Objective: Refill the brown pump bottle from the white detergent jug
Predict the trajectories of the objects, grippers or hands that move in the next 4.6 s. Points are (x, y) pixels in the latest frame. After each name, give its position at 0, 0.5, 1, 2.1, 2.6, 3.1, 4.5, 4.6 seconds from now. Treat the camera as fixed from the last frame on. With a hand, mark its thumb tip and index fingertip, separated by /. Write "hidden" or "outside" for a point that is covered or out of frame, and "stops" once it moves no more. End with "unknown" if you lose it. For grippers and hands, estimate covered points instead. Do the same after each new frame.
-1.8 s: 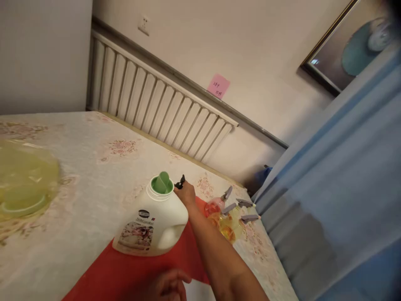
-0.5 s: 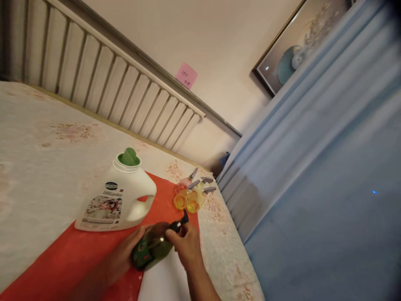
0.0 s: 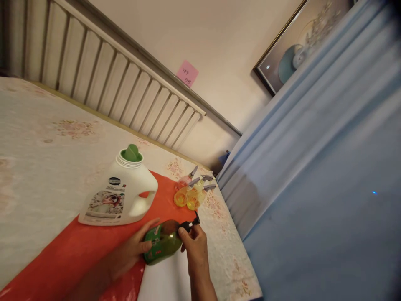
brown bottle with green label: (162, 242) (156, 240) (166, 236) (166, 235) (167, 236) (168, 233) (163, 235) (161, 236)
black pump head with white tube: (190, 224) (188, 224) (197, 220) (197, 220) (198, 220) (199, 219) (214, 220) (217, 221)
right hand: (179, 228)/(184, 233) (177, 225)/(178, 227) (189, 223)/(191, 216) (191, 225)/(196, 214) (192, 224)/(197, 214) (192, 223)/(197, 214) (212, 222)/(216, 215) (215, 223)/(219, 217)

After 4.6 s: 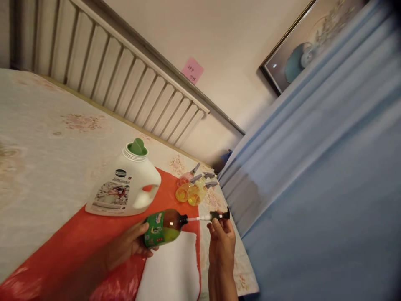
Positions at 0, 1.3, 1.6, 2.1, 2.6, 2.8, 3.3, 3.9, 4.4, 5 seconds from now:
brown bottle with green label: (163, 227) (137, 229) (139, 223) (135, 230) (130, 234) (131, 233) (132, 233) (134, 230) (139, 226) (143, 225)
black pump head with white tube: (217, 216) (175, 214) (168, 216) stops
white detergent jug: (125, 183) (125, 183) (125, 183) (125, 183) (125, 183) (125, 183) (114, 176) (159, 154) (192, 207) (208, 252)
left hand: (151, 220)/(162, 224) (123, 224)/(140, 217) (124, 224)/(140, 214) (134, 246)/(135, 212) (125, 252)/(134, 217) (125, 252)/(135, 215) (130, 250)/(137, 215) (129, 247)/(137, 215) (136, 241)/(142, 211) (141, 240)/(145, 208)
right hand: (216, 218)/(219, 213) (178, 204)/(178, 204) (160, 225)/(162, 210) (135, 246)/(144, 216) (150, 219)/(152, 204) (148, 190)/(148, 184) (136, 175)/(139, 173) (172, 156)/(178, 157) (204, 196)/(209, 198) (219, 225)/(222, 236)

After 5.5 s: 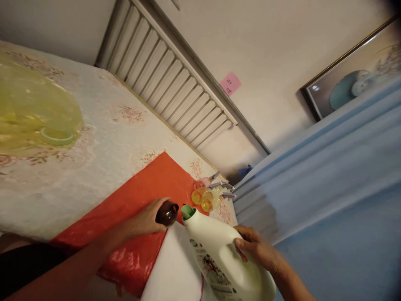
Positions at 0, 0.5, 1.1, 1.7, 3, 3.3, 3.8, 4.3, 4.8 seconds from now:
white detergent jug: (227, 259) (226, 255) (227, 254) (230, 253) (232, 251) stops
right hand: (233, 240)/(234, 247) (229, 237)/(232, 243) (229, 232)/(233, 239) (230, 230)/(234, 236) stops

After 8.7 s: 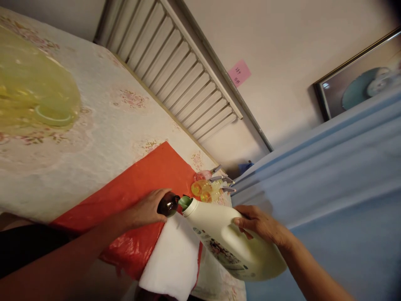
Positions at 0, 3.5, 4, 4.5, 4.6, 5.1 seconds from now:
white detergent jug: (233, 240) (232, 239) (232, 240) (232, 241) (232, 242) (226, 246)
right hand: (232, 220)/(238, 227) (231, 221)/(238, 227) (232, 221)/(238, 227) (231, 222)/(239, 229) (232, 223)/(239, 230) (230, 229)/(234, 235)

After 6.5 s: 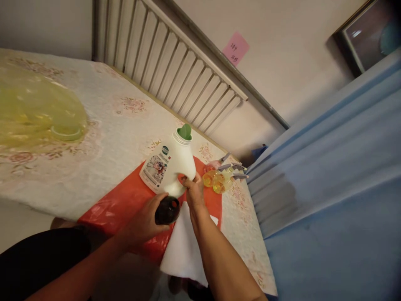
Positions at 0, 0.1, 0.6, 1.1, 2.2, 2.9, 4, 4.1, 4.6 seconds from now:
black pump head with white tube: hidden hidden (200, 197) (200, 197) (200, 197) (212, 186) (181, 199) stops
left hand: (166, 223)/(168, 195) (167, 223)/(167, 194) (171, 219)/(167, 192) (173, 216)/(166, 189) (173, 218)/(165, 192) (172, 219)/(166, 193) stops
right hand: (184, 180)/(185, 175) (184, 183)/(186, 175) (211, 232)/(208, 228) (210, 251)/(204, 241) (207, 197)/(208, 196) (208, 188)/(207, 190) (175, 207)/(176, 199) (173, 207)/(176, 200) (177, 206)/(177, 197)

